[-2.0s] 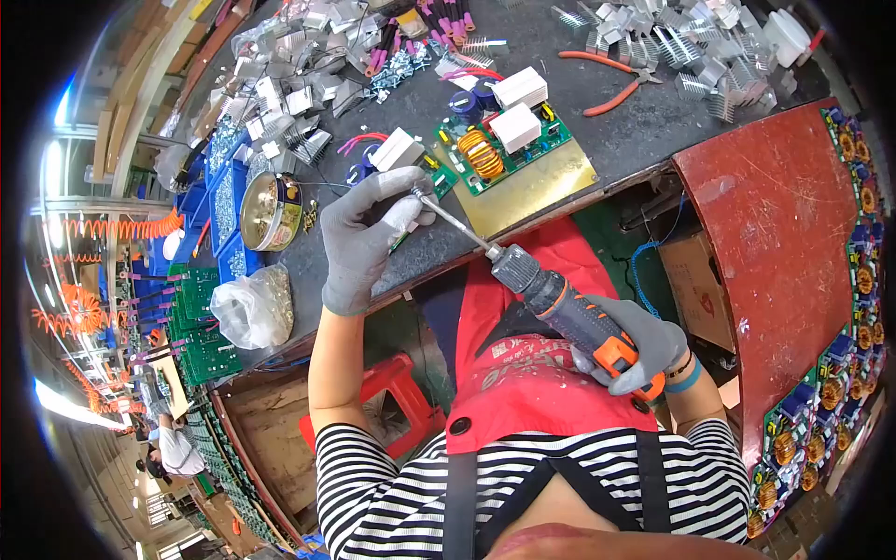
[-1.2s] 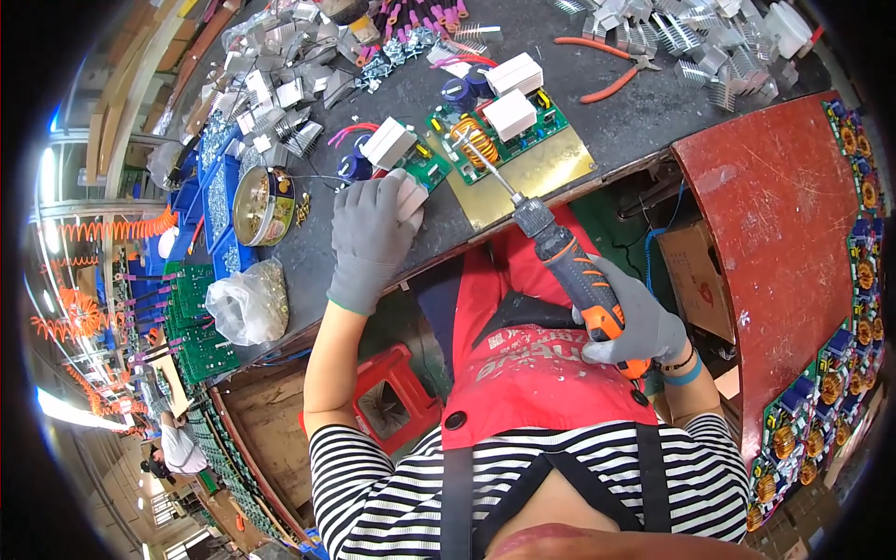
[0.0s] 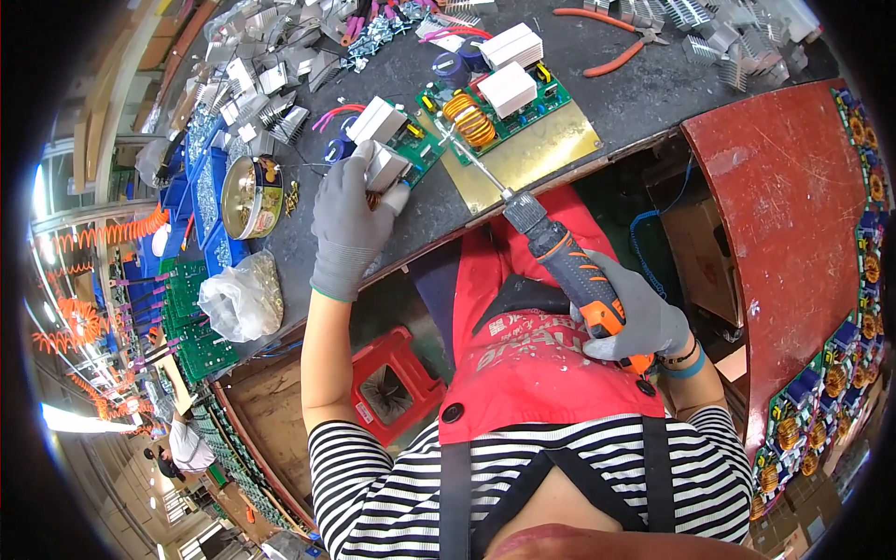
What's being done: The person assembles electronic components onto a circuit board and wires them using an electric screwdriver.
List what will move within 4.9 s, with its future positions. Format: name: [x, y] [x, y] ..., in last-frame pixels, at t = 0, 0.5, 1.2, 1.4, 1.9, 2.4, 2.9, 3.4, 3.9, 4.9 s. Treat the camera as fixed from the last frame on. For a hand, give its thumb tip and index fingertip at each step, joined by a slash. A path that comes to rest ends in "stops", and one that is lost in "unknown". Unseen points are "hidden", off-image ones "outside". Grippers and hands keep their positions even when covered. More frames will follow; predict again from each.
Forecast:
orange and black electric screwdriver: [571, 269] [575, 267] [528, 288] [522, 286] [512, 288] [508, 290] [510, 284] [512, 288] [509, 283] [545, 279]
left hand: [391, 187]/[369, 145] [400, 177]/[366, 146] [385, 176]/[371, 141] [385, 177]/[371, 143] [393, 181]/[371, 144] [392, 183]/[370, 141] [394, 185]/[371, 142] [395, 182]/[374, 148] [396, 187]/[375, 150] [315, 196]/[312, 188]
right hand: [587, 352]/[576, 257] [596, 348]/[577, 259] [551, 357]/[529, 282] [542, 357]/[519, 283] [527, 361]/[510, 282] [522, 365]/[506, 290] [527, 355]/[507, 283] [560, 337]/[495, 302] [551, 346]/[500, 300] [575, 353]/[543, 286]

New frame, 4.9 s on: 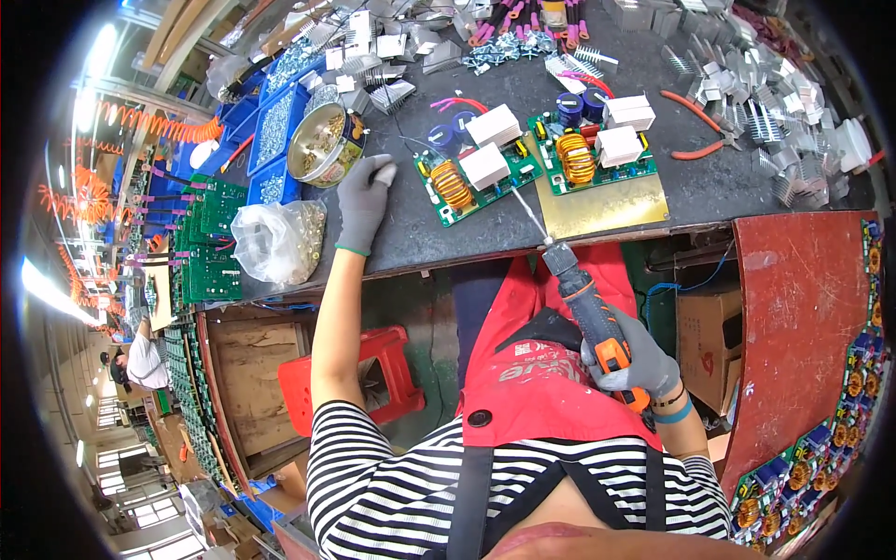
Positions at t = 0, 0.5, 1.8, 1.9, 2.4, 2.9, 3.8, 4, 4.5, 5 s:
orange and black electric screwdriver: [589, 315] [583, 314] [587, 342] [593, 342] [604, 342] [679, 311] [670, 306] [641, 308] [627, 306] [624, 305]
small finned aluminium heat sink: hidden hidden hidden hidden hidden hidden [597, 74] [508, 110] [482, 135] [511, 150]
small brass screw: hidden hidden [467, 229] [477, 225] [501, 220] [699, 138] [678, 142] [628, 145] [602, 144] [602, 146]
left hand: [391, 170]/[390, 162] [383, 176]/[375, 163] [454, 223]/[468, 221] [464, 222]/[479, 221] [495, 204]/[503, 207] [679, 129]/[673, 93] [578, 69]/[578, 51] [490, 129]/[479, 85] [458, 149]/[446, 117] [518, 165]/[515, 129]
right hand: [599, 386]/[583, 321] [593, 383]/[578, 321] [612, 411]/[586, 332] [616, 412]/[591, 335] [616, 415]/[609, 330] [643, 379]/[677, 304] [639, 376]/[667, 304] [616, 379]/[640, 302] [604, 379]/[625, 303] [604, 379]/[627, 301]

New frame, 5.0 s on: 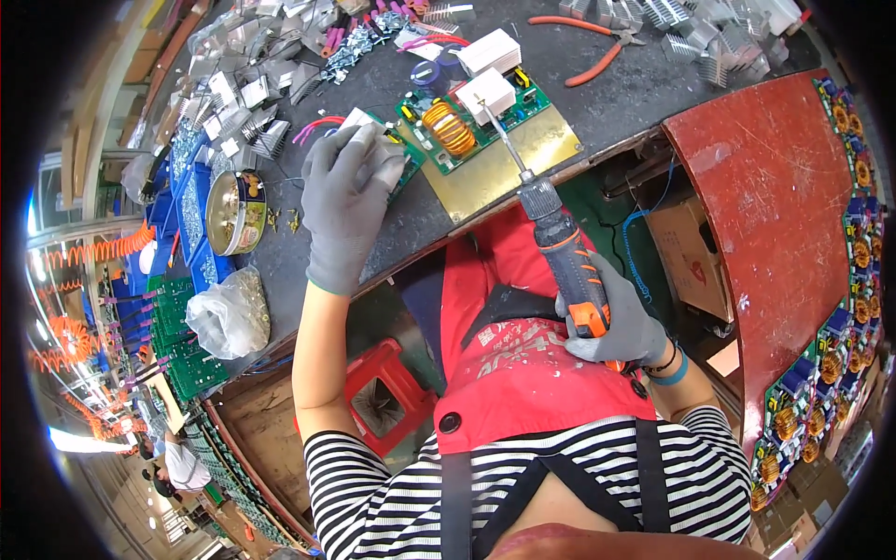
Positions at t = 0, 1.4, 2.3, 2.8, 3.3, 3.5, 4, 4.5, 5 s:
orange and black electric screwdriver: [567, 260] [560, 272] [520, 273] [521, 273] [517, 276] stops
small brass screw: [480, 101] [461, 113] [406, 161] [405, 162] [405, 163] hidden hidden hidden hidden
right hand: [570, 347]/[570, 254] [569, 350]/[559, 264] [543, 345]/[519, 272] [544, 344]/[521, 268] [535, 348]/[516, 276] [529, 348]/[511, 277] [530, 351]/[508, 291] stops

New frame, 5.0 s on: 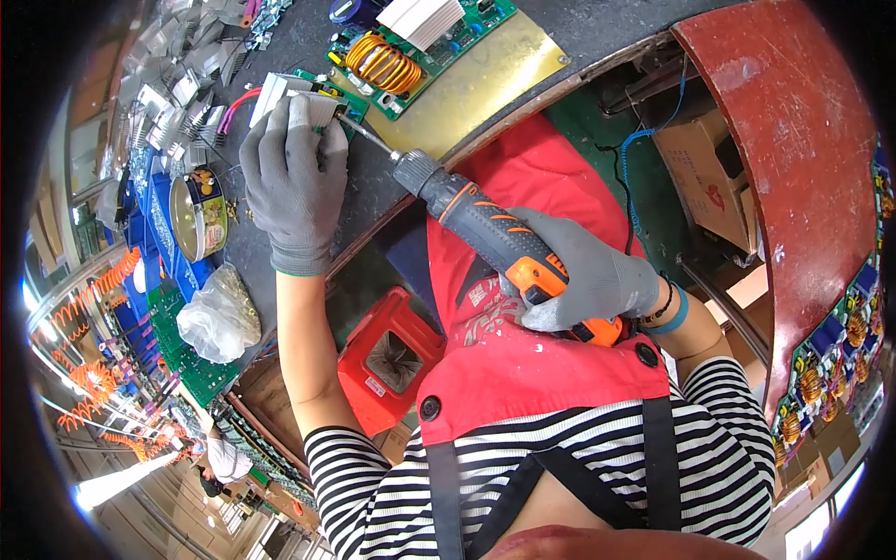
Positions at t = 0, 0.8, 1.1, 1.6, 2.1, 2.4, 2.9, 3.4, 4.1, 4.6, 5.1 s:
orange and black electric screwdriver: [493, 231] [489, 228] [496, 224] [494, 221] [495, 221] [498, 224] [554, 226] [538, 241] [599, 267] [626, 268] [624, 265]
small brass screw: hidden hidden hidden hidden hidden hidden hidden hidden [370, 169] [396, 165] [402, 150]
left hand: [326, 125]/[302, 97] [325, 123]/[303, 94] [323, 123]/[303, 94] [324, 124]/[304, 96] [328, 124]/[304, 98] [330, 124]/[306, 96] [223, 210]/[195, 207] [257, 201]/[251, 200] [344, 195]/[342, 155] [376, 184]/[386, 144] [384, 161]/[391, 128]
right hand: [525, 325]/[492, 250] [529, 324]/[490, 241] [529, 316]/[504, 219] [529, 315]/[501, 210] [535, 311]/[504, 212] [535, 311]/[501, 223] [599, 328]/[558, 229] [580, 329]/[537, 227] [661, 351]/[588, 260] [681, 352]/[606, 264] [665, 349]/[618, 241]

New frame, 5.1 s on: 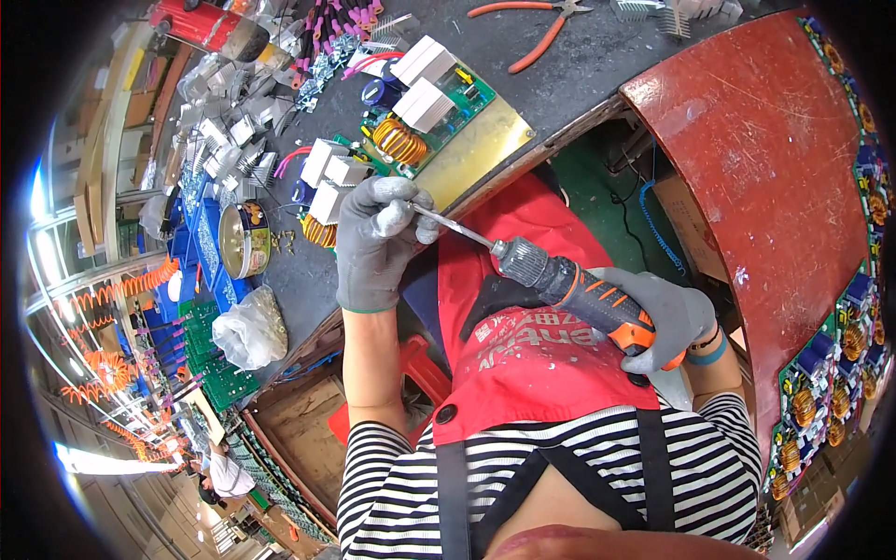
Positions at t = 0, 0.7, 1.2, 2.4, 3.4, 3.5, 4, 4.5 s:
orange and black electric screwdriver: [588, 297] [660, 208] [641, 214] [617, 229] [600, 230] [595, 230] [580, 235] [579, 231]
small finned aluminium heat sink: hidden outside outside [457, 86] stops
small brass screw: [409, 204] [630, 23] [588, 36] [550, 55] [512, 65] [505, 76] [479, 98] [480, 93]
left hand: [396, 211]/[403, 189] outside outside [466, 85]/[451, 68] [460, 90]/[453, 58] [459, 93]/[451, 60] stops
right hand: [629, 370]/[582, 277] [637, 294]/[655, 205] [630, 294]/[636, 212] [608, 310]/[617, 220] [604, 306]/[595, 221] [602, 306]/[589, 224] [592, 309]/[572, 235] [591, 307]/[572, 238]

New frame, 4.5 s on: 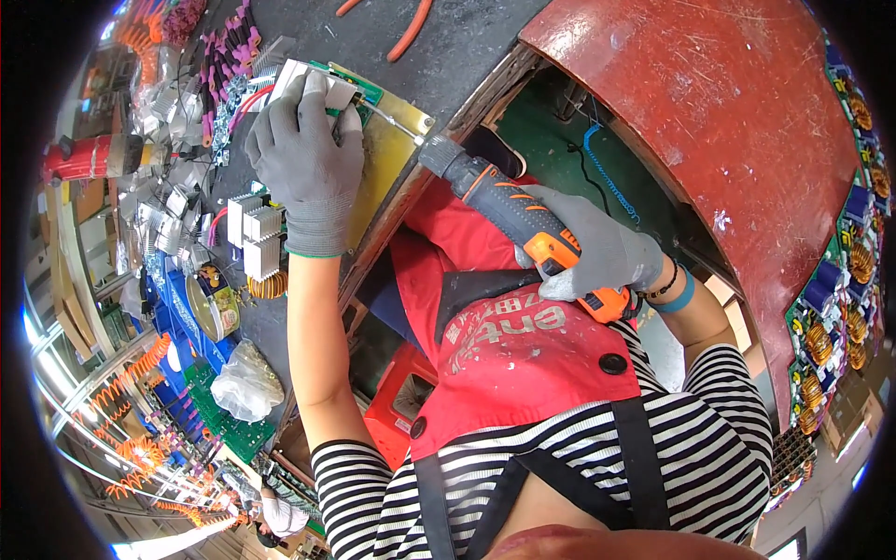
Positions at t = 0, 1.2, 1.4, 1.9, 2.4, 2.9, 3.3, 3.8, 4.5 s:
orange and black electric screwdriver: [514, 213] [502, 213] [502, 212] [504, 209] [503, 206] [503, 205] [502, 203] [502, 204] [511, 193]
right hand: [546, 296]/[510, 221] [541, 304]/[501, 232] [539, 302]/[500, 229] [547, 298]/[504, 226] [548, 296]/[508, 227] [551, 292]/[513, 232] [554, 294]/[515, 238] [550, 287]/[515, 231] [559, 279]/[520, 228]

